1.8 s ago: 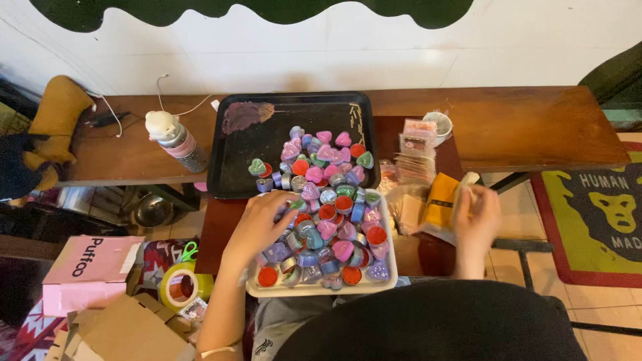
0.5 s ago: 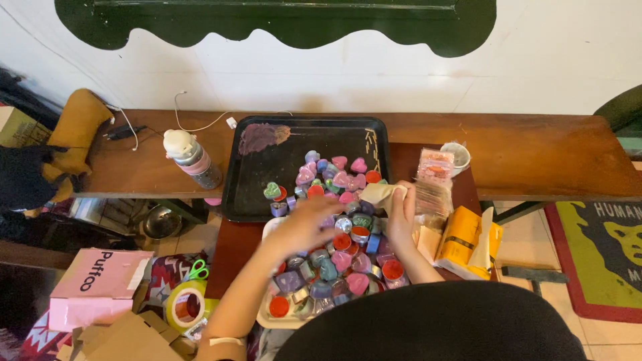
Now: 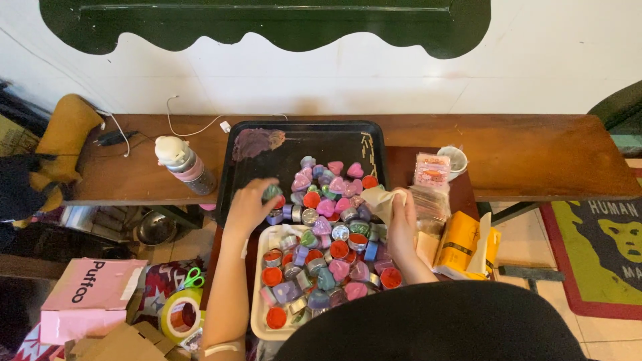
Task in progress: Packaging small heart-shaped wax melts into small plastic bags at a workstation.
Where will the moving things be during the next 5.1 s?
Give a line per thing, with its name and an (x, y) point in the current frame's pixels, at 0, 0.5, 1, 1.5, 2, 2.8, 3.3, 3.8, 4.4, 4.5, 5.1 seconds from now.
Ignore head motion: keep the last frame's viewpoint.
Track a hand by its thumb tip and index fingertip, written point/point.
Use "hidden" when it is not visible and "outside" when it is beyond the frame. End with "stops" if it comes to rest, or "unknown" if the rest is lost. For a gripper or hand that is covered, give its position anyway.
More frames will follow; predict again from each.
beige paper tissue: (380, 203) (354, 214) (353, 216) (353, 207) (349, 218) (354, 225) (396, 202) (394, 208) (396, 218) (394, 217) (394, 226)
green heart-shaped wax melt: (272, 192) (326, 212) (332, 222) (338, 218) (334, 232) (335, 224) (334, 213) (321, 202) stops
left hand: (280, 198)/(278, 182) (345, 224)/(342, 199) (344, 236)/(335, 216) (341, 230)/(337, 211) (338, 234)/(339, 225) (333, 226)/(334, 221) (331, 217)/(340, 201) (315, 198)/(327, 193) (318, 200)/(328, 193) stops
right hand: (399, 196)/(390, 191) (349, 227)/(344, 203) (352, 234)/(345, 219) (347, 230)/(345, 211) (343, 244)/(340, 220) (351, 230)/(349, 223) (401, 196)/(395, 190) (398, 200)/(400, 186) (398, 214)/(398, 205) (397, 215)/(404, 205) (401, 218)/(400, 201)

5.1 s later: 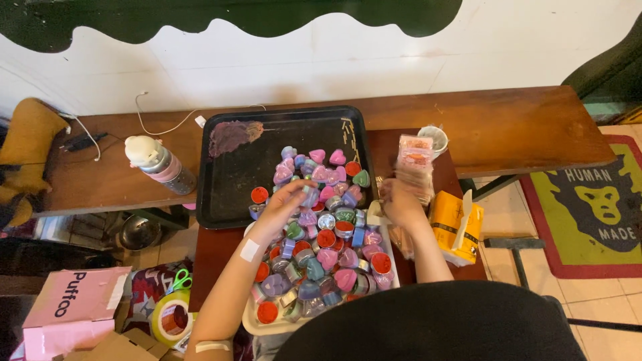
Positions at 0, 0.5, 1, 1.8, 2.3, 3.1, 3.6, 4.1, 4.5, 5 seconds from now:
green heart-shaped wax melt: (309, 196) (321, 202) (337, 230) hidden hidden (298, 183) (310, 200) (308, 210) (327, 183) (325, 185)
pink printed small plastic bag: hidden hidden hidden (405, 238) (407, 231) (327, 166) (314, 178) (303, 184) (308, 197) (307, 200)
left hand: (304, 194)/(314, 186) (315, 200)/(327, 191) (347, 239)/(354, 230) (392, 246)/(396, 229) (402, 244)/(386, 231) (298, 195)/(290, 170) (309, 212)/(298, 173) (298, 197)/(302, 186) (302, 198)/(307, 190) (303, 201)/(308, 196)
right hand: (387, 203)/(384, 186) (435, 161)/(438, 154) (402, 254)/(403, 229) (413, 213)/(414, 207) (408, 192)/(410, 187) (335, 180)/(334, 180) (316, 215)/(315, 187) (314, 225)/(311, 198) (334, 194)/(336, 173) (333, 195)/(329, 173)

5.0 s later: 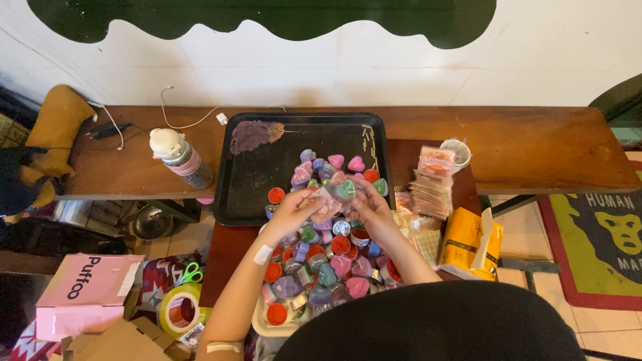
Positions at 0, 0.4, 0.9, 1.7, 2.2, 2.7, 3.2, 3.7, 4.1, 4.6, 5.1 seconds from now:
green heart-shaped wax melt: (345, 190) (341, 196) (337, 202) (335, 210) (336, 208) (336, 199) (334, 201) (333, 200) (293, 179) (258, 140) (252, 132)
pink printed small plastic bag: (326, 204) (327, 212) (323, 218) (333, 207) (336, 206) (336, 197) (334, 199) (333, 198) (293, 178) (258, 140) (252, 131)
left hand: (322, 204)/(327, 200) (324, 208)/(329, 203) (327, 210)/(333, 203) (329, 212)/(326, 194) (327, 209)/(328, 200) (327, 204)/(320, 208) (325, 205)/(317, 191) (326, 206)/(327, 191) (283, 178)/(273, 160) (244, 133)/(233, 123) (273, 153)/(256, 126)
right hand: (353, 201)/(350, 178) (348, 206)/(343, 184) (349, 205)/(347, 196) (349, 205)/(348, 202) (352, 201)/(347, 200) (351, 204)/(354, 208) (351, 202)/(356, 200) (345, 206)/(346, 201) (353, 195)/(355, 186) (347, 199)/(348, 191) (355, 194)/(354, 189)

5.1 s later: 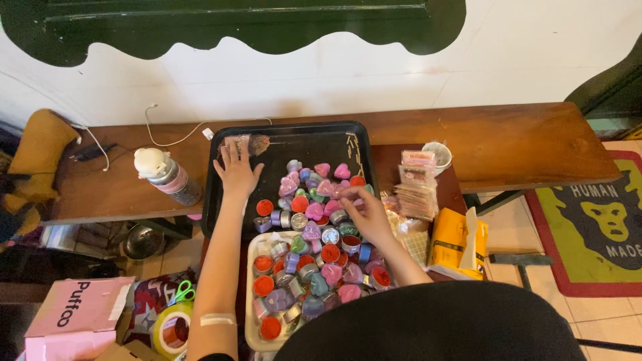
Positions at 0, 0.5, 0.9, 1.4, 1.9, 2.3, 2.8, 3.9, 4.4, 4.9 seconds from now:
green checkered small plastic bag: (415, 247) hidden hidden hidden (418, 237) (423, 235) (409, 202) (322, 200) (322, 202) (266, 166)
left hand: (261, 165)/(243, 138) (315, 215)/(310, 194) (304, 210)/(301, 195) (332, 216)/(334, 201) (421, 268)/(406, 249) (411, 238)/(407, 235) (392, 203)/(385, 206) (302, 197)/(310, 202) (311, 205)/(310, 192) (271, 190)/(265, 171)
right hand: (343, 201)/(342, 197) (412, 231)/(409, 209) (415, 259)/(402, 235) (400, 241)/(408, 230) (441, 240)/(462, 221) (449, 250)/(455, 221) (416, 246)/(421, 246) (337, 209)/(337, 196) (341, 213)/(336, 195) (380, 240)/(378, 218)

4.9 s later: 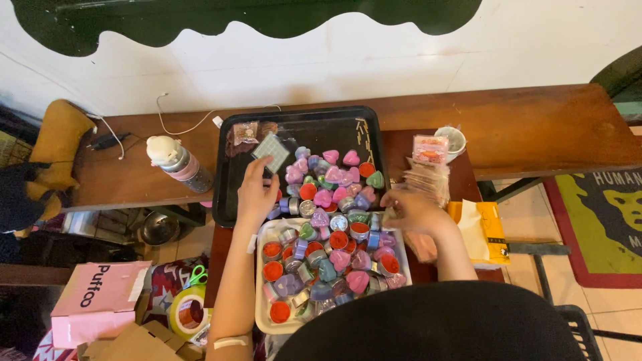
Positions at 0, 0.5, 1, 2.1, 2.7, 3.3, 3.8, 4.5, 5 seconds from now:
beige paper tissue: (390, 214) (392, 192) (352, 183) (329, 198) (384, 201) (382, 202) (401, 200) stops
green checkered small plastic bag: (271, 151) (274, 163) (282, 134) (339, 171) (314, 154) (328, 161) (343, 180) (325, 191) (323, 200)
red round wax melt: (272, 192) (272, 194) (286, 167) (316, 201) (311, 187) (322, 198) (334, 215) (347, 197) (351, 203)
left hand: (276, 176)/(271, 157) (275, 203)/(270, 171) (297, 172)/(281, 147) (334, 214)/(333, 179) (321, 197)/(311, 163) (332, 208)/(322, 169) (343, 234)/(341, 187) (321, 196)/(319, 190) (328, 203)/(316, 197)
right hand: (387, 225)/(385, 204) (394, 183)/(391, 176) (369, 182)/(369, 177) (336, 218)/(326, 198) (387, 190)/(390, 185) (374, 210)/(381, 201) (339, 223)/(336, 198) (350, 210)/(358, 198) (362, 196)/(361, 198)

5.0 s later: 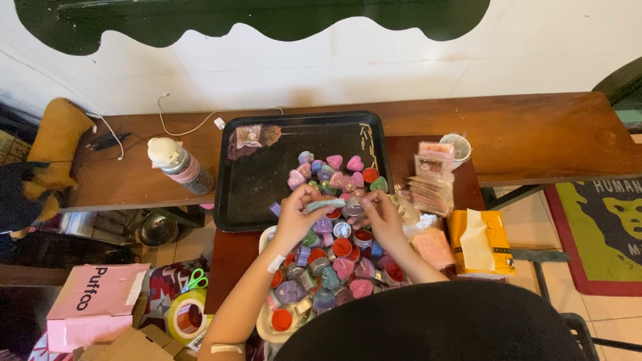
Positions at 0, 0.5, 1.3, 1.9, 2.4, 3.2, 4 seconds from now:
green checkered small plastic bag: (325, 205) (331, 208) (326, 200) (323, 201) (325, 204) (346, 213) (345, 217)
red round wax melt: (353, 208) (355, 207) (348, 203) (339, 202) (328, 205) (345, 218) (344, 222)
left hand: (330, 207)/(318, 201) (339, 214)/(329, 195) (335, 208)/(337, 198) (335, 211)/(337, 192) (338, 216)/(341, 193) (335, 208)/(336, 200) (332, 204)/(337, 202)
right hand: (365, 201)/(363, 202) (361, 207)/(368, 206) (352, 214)/(363, 205) (351, 216)/(349, 203) (341, 228)/(339, 208) (360, 207)/(361, 199) (362, 207)/(359, 206)

